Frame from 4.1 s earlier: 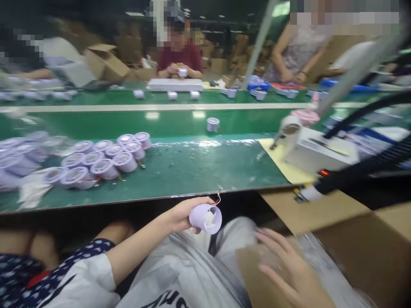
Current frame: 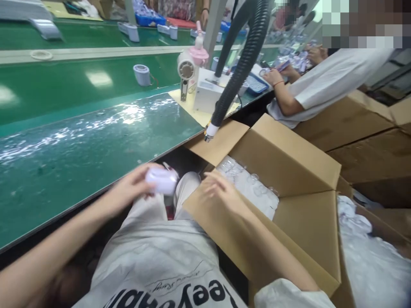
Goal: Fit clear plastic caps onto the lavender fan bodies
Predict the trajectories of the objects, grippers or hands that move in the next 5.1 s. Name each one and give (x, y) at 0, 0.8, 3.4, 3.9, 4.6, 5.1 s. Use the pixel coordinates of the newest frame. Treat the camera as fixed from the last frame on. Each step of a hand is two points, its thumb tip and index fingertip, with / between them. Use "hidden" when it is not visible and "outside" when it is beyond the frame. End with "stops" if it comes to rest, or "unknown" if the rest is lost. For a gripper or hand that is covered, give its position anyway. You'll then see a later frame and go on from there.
lavender fan body with wires: (161, 181) (190, 150) (120, 76) stops
lavender fan body with wires: outside outside (81, 160) (158, 203) (170, 198) (169, 200)
clear plastic cap: (172, 182) (198, 149) (122, 83) stops
clear plastic cap: hidden hidden (188, 190) (181, 184) (181, 197) (181, 198)
left hand: (156, 180)/(160, 165) (189, 161)/(183, 137) (66, 138)/(93, 161) (163, 193)/(170, 195) (173, 215)/(178, 183) (172, 217)/(176, 184)
right hand: (212, 183)/(206, 174) (230, 183)/(232, 180) (186, 193)/(176, 182) (183, 194)/(176, 192) (184, 185)/(191, 195) (180, 213)/(175, 197)

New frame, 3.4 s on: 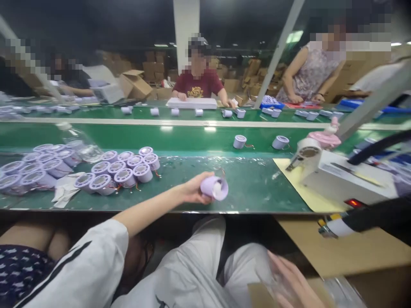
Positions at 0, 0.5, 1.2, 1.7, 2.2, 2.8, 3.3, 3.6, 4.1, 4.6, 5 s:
lavender fan body with wires: (215, 187) (245, 261) (260, 267) (258, 268) (269, 257) (311, 237) (306, 244) (304, 249) (299, 264) (294, 264) (291, 264)
clear plastic cap: (280, 275) (271, 259) (278, 279) (274, 280) (287, 274) (321, 252) (319, 261) (319, 269) (322, 289) (317, 290) (313, 289)
left hand: (215, 172)/(216, 190) (255, 254)/(259, 262) (259, 291)/(274, 257) (260, 293)/(270, 256) (270, 270)/(274, 237) (321, 238)/(316, 225) (320, 239)/(306, 232) (313, 253)/(303, 231) (305, 270)/(295, 242) (299, 273)/(292, 244) (296, 274)/(288, 243)
right hand: (275, 276)/(265, 252) (270, 274)/(263, 264) (287, 269)/(292, 290) (269, 298)/(268, 272) (274, 285)/(284, 262) (303, 249)/(320, 245) (301, 261)/(316, 253) (301, 272)/(319, 257) (305, 291)/(323, 287) (302, 293)/(315, 289) (301, 292)/(305, 286)

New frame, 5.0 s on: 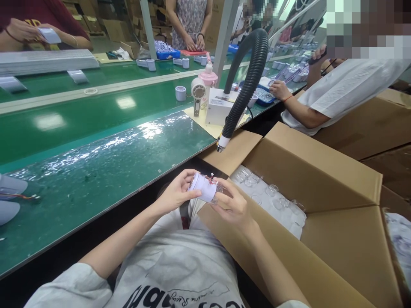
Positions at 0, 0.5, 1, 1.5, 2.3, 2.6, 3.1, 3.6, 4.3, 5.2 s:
lavender fan body with wires: (204, 187) (201, 188) (202, 199) (197, 209) (196, 217) (187, 212) (189, 227) (166, 253) (132, 274) (169, 269)
clear plastic cap: (216, 192) (214, 193) (214, 202) (209, 212) (209, 219) (234, 203) (216, 237) (195, 246) (171, 258) (191, 239)
left hand: (203, 192)/(200, 175) (201, 193)/(198, 176) (198, 218)/(198, 184) (193, 232)/(202, 193) (191, 241)/(202, 198) (184, 230)/(188, 199) (189, 245)/(188, 219) (174, 268)/(163, 244) (143, 290)/(124, 263) (177, 257)/(181, 254)
right hand: (213, 199)/(209, 195) (212, 202)/(209, 196) (208, 216)/(210, 195) (206, 227)/(206, 205) (204, 236)/(205, 208) (237, 208)/(234, 192) (203, 223)/(202, 228) (181, 240)/(178, 251) (164, 230)/(167, 242) (192, 256)/(185, 252)

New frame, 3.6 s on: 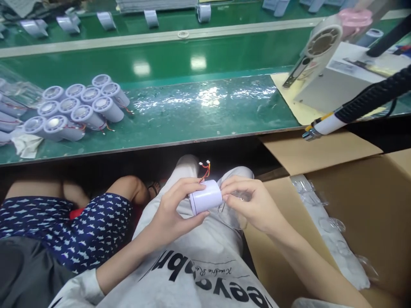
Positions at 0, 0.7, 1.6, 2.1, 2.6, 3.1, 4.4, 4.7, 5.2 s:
lavender fan body with wires: (205, 198) (181, 193) (203, 208) (216, 198) (217, 199) (215, 203) (214, 205) (215, 205) (214, 199)
clear plastic cap: (235, 210) (215, 203) (228, 199) (228, 201) (230, 205) (229, 208) (229, 211) (230, 210) (228, 205)
left hand: (206, 213)/(207, 189) (182, 210)/(176, 183) (213, 207)/(215, 208) (216, 217)/(228, 185) (210, 222)/(226, 181) (205, 230)/(224, 187) (202, 233)/(224, 188) (201, 232)/(225, 189) (207, 222)/(220, 187)
right hand: (222, 196)/(218, 203) (213, 179)/(211, 190) (222, 215)/(217, 208) (232, 195)/(234, 206) (225, 223)/(226, 198) (224, 226)/(227, 195) (234, 198)/(227, 206) (234, 190)/(218, 211) (231, 205)/(226, 189)

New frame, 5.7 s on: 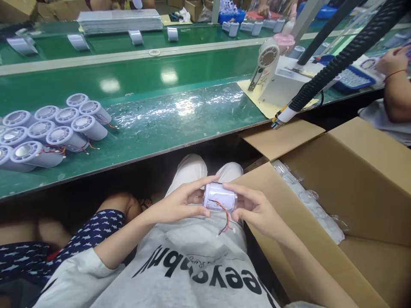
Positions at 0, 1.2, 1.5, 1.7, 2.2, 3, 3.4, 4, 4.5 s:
lavender fan body with wires: (219, 198) (159, 61) (166, 66) stops
lavender fan body with wires: (95, 112) (95, 112) (94, 115) (93, 115) (168, 134) (226, 166) (226, 170) (227, 173) (227, 174)
clear plastic cap: (231, 200) (161, 65) (171, 71) stops
clear plastic cap: hidden hidden hidden hidden (250, 160) (241, 160) (240, 167) (242, 170) (240, 173)
left hand: (213, 216)/(222, 177) (161, 59)/(154, 52) (102, 101)/(85, 102) (101, 108)/(89, 107) (171, 124)/(171, 128) (226, 179)/(230, 157) (224, 183)/(230, 155) (222, 193)/(234, 159) (221, 194)/(233, 160)

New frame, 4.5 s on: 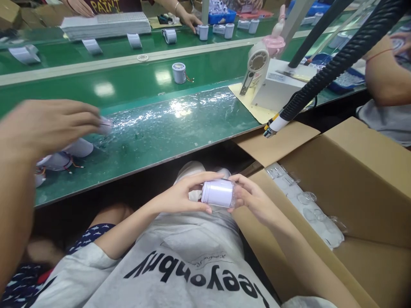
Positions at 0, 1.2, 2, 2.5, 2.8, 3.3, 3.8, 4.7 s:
lavender fan body with wires: (217, 192) (222, 193) (179, 96) (166, 65) (175, 69) stops
lavender fan body with wires: hidden (127, 121) (127, 121) (127, 121) (157, 89) (231, 189) (234, 191) (235, 198)
clear plastic cap: (229, 195) (234, 194) (182, 100) (167, 72) (176, 75) stops
clear plastic cap: hidden hidden hidden hidden (297, 172) (244, 173) (241, 194) (245, 200)
right hand: (231, 186)/(226, 185) (230, 208)/(226, 179) (294, 166)/(294, 166) unknown

